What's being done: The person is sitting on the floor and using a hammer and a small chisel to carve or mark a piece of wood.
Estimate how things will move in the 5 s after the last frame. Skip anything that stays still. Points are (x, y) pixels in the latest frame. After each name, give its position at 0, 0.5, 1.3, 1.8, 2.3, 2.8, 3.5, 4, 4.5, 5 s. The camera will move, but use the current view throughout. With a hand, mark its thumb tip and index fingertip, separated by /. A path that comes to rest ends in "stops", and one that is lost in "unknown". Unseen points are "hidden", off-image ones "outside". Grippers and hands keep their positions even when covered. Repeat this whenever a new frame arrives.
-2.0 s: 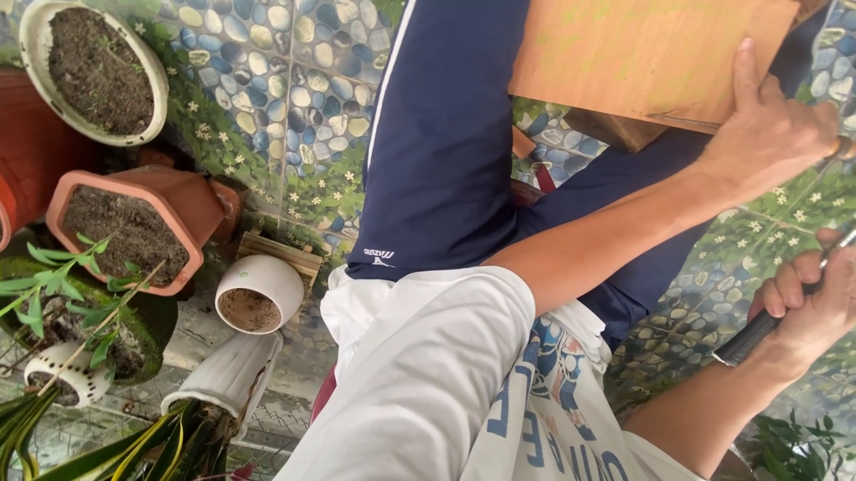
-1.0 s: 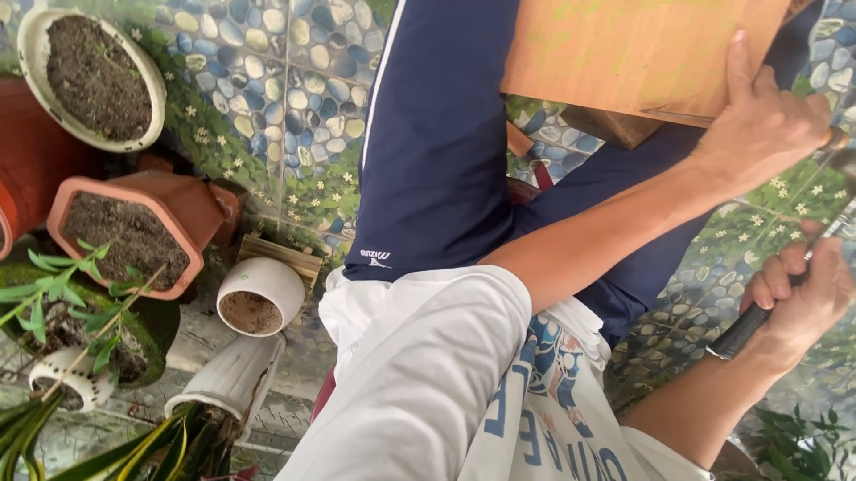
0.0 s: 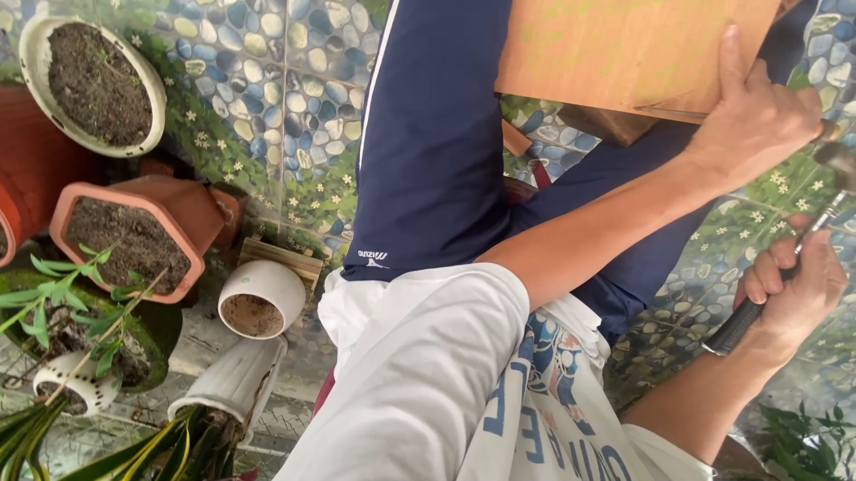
left hand: (764, 90)/(769, 127) (772, 87)/(777, 126) (768, 88)/(775, 125) (762, 88)/(769, 124) (768, 87)/(777, 127) (767, 87)/(774, 123) (778, 86)/(774, 125) (801, 97)/(781, 128) (815, 108)/(779, 131) (805, 106)/(771, 135)

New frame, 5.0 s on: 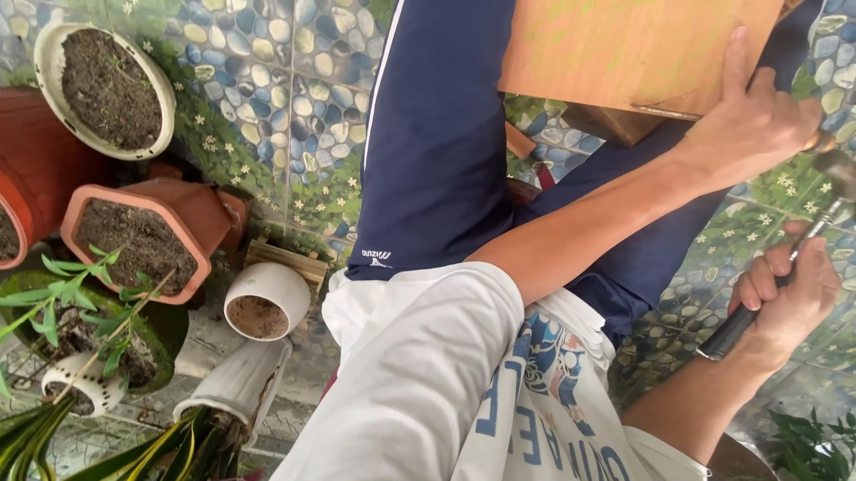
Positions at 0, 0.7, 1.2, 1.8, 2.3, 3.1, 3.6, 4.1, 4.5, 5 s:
small wooden-handled chisel: (694, 116) (699, 113) (696, 113) (702, 109) (698, 111) (709, 112) (708, 113) (706, 110) stops
left hand: (809, 104)/(776, 133) (823, 105)/(783, 127) (805, 95)/(778, 132) (816, 94)/(783, 126) (813, 95)/(779, 126) (773, 88)/(786, 124) (768, 83)/(787, 118) (772, 82)/(785, 117) (782, 80)/(793, 110) (784, 75)/(792, 106)
right hand: (818, 240)/(785, 231) (813, 237)/(783, 228) (810, 238)/(779, 227) (824, 237)/(794, 226) (828, 234)/(801, 224) (828, 223)/(794, 215) (827, 227)/(795, 218) (830, 218)/(800, 208) (845, 218)/(822, 210) (841, 214)/(826, 209)

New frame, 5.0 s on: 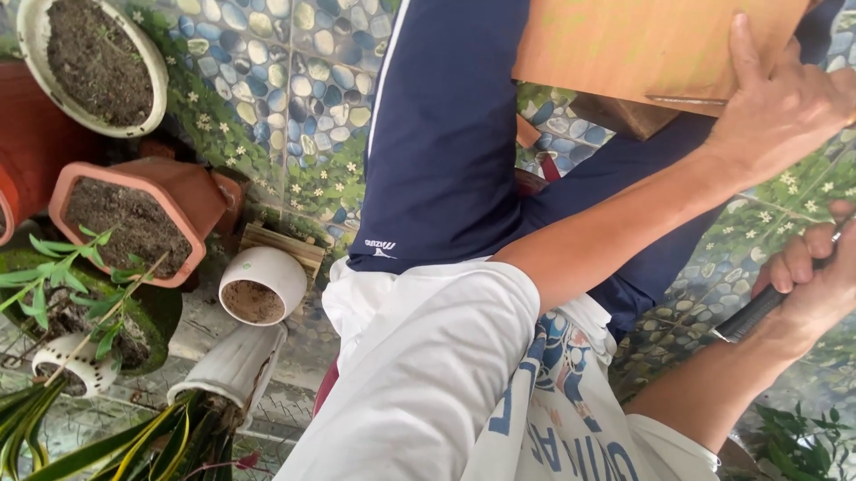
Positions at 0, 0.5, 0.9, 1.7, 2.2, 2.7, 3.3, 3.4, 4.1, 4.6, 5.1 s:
claw hammer with black grip: (825, 251) (824, 247) (801, 235) (815, 244) (822, 247) (821, 247) (812, 251) (807, 242) (768, 260) (755, 259) (770, 258)
small wooden-handled chisel: (718, 103) (717, 103) (718, 104) (714, 108) (713, 105) (711, 106) (711, 108) (705, 114) stops
left hand: (801, 75)/(808, 107) (797, 79)/(800, 108) (815, 82)/(814, 97) (799, 82)/(797, 115) (804, 82)/(796, 114) (791, 88)/(795, 112) (796, 87)/(796, 115) (835, 110)/(788, 123) (807, 116)/(777, 135) (789, 96)/(777, 131) (790, 102)/(774, 137)
right hand: (852, 218)/(837, 213) (851, 224)/(828, 213) (820, 223)/(780, 215) (848, 226)/(818, 210) (853, 226)/(831, 215) (851, 227)/(821, 215) (838, 224)/(813, 221) (829, 232)/(796, 221) (786, 256)/(758, 238) (780, 255)/(751, 235) (795, 256)/(765, 239)

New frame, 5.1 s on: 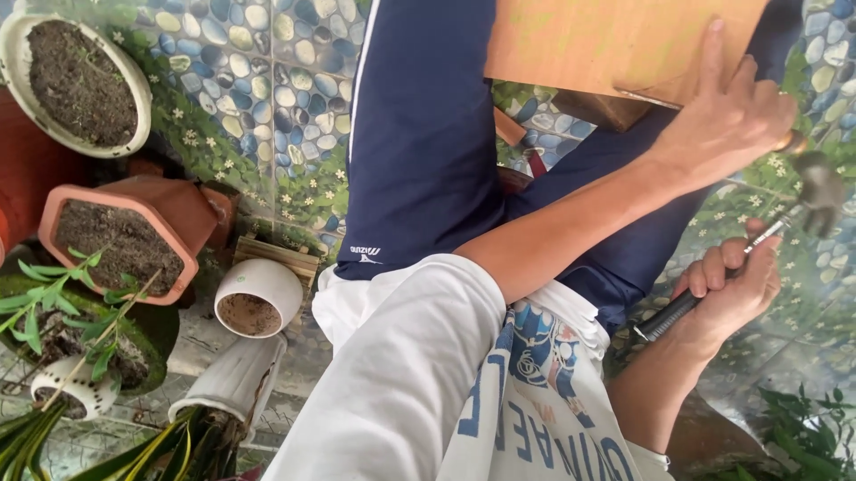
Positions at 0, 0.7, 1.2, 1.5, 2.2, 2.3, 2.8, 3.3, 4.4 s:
claw hammer with black grip: (752, 244) (758, 245) (763, 249) (765, 249) (764, 250) (767, 252) (759, 250) (757, 252) (751, 245)
left hand: (762, 89)/(748, 124) (786, 134)/(752, 132) (793, 131)/(755, 135) (788, 134)/(753, 129) (785, 127)/(754, 137) (801, 137)/(754, 141) (796, 133)/(755, 136) (787, 133)/(753, 130) (786, 132)/(754, 133)

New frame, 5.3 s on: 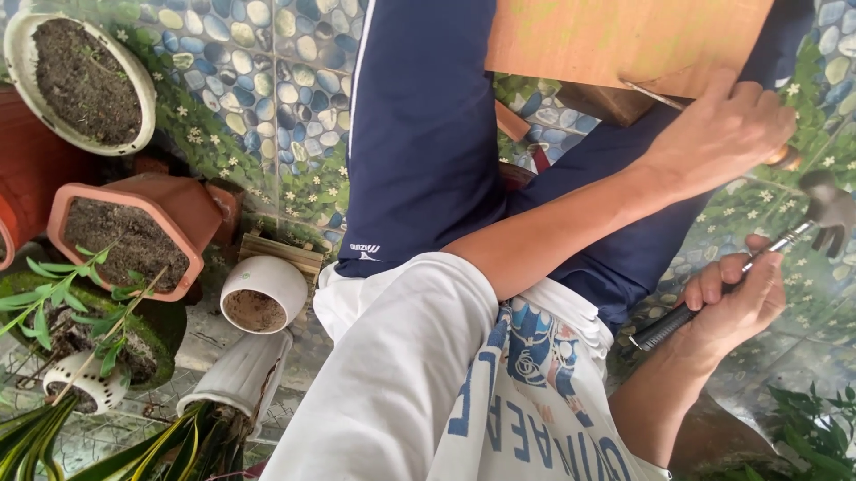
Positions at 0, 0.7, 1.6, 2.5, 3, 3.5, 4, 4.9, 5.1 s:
claw hammer with black grip: (760, 255) (747, 252) (750, 253) (731, 253) (732, 260) (727, 255) (737, 256) stops
left hand: (799, 146)/(750, 137) (779, 131)/(745, 139) (793, 145)/(743, 138) (769, 128)/(740, 136) (758, 119)/(739, 138) (752, 114)/(735, 140) (766, 116)/(742, 137) (753, 119)/(741, 133) (763, 126)/(743, 132)
right hand: (775, 258)/(743, 242) (763, 251)/(730, 241) (768, 255)/(740, 241) (751, 250)/(721, 239) (750, 253)/(724, 238) (747, 252)/(719, 237) (755, 255)/(728, 239) (761, 250)/(731, 234) (755, 248)/(724, 236)

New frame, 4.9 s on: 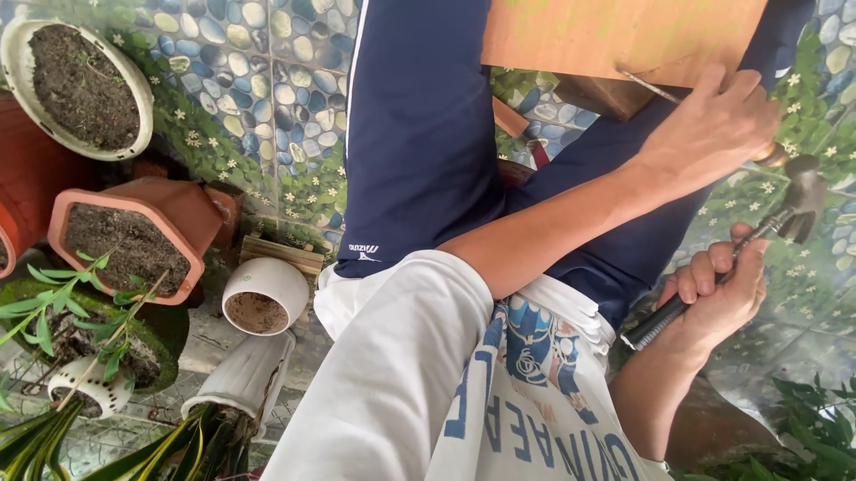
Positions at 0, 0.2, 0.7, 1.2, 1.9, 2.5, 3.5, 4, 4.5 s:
claw hammer with black grip: (741, 249) (737, 248) (737, 247) (738, 246) (737, 250) (733, 250) (748, 237) (747, 237) (758, 239)
left hand: (756, 111)/(743, 126) (765, 119)/(745, 125) (753, 95)/(747, 115) (751, 98)/(746, 122) (760, 94)/(755, 117) (756, 93)/(751, 116) (788, 122)/(758, 102) (795, 121)/(760, 101) (801, 131)/(765, 92)
right hand: (765, 244)/(734, 228) (758, 243)/(727, 230) (758, 244)/(728, 231) (759, 240)/(727, 226) (755, 247)/(730, 233) (752, 247)/(723, 234) (771, 230)/(739, 218) (773, 230)/(739, 213) (784, 230)/(748, 214)

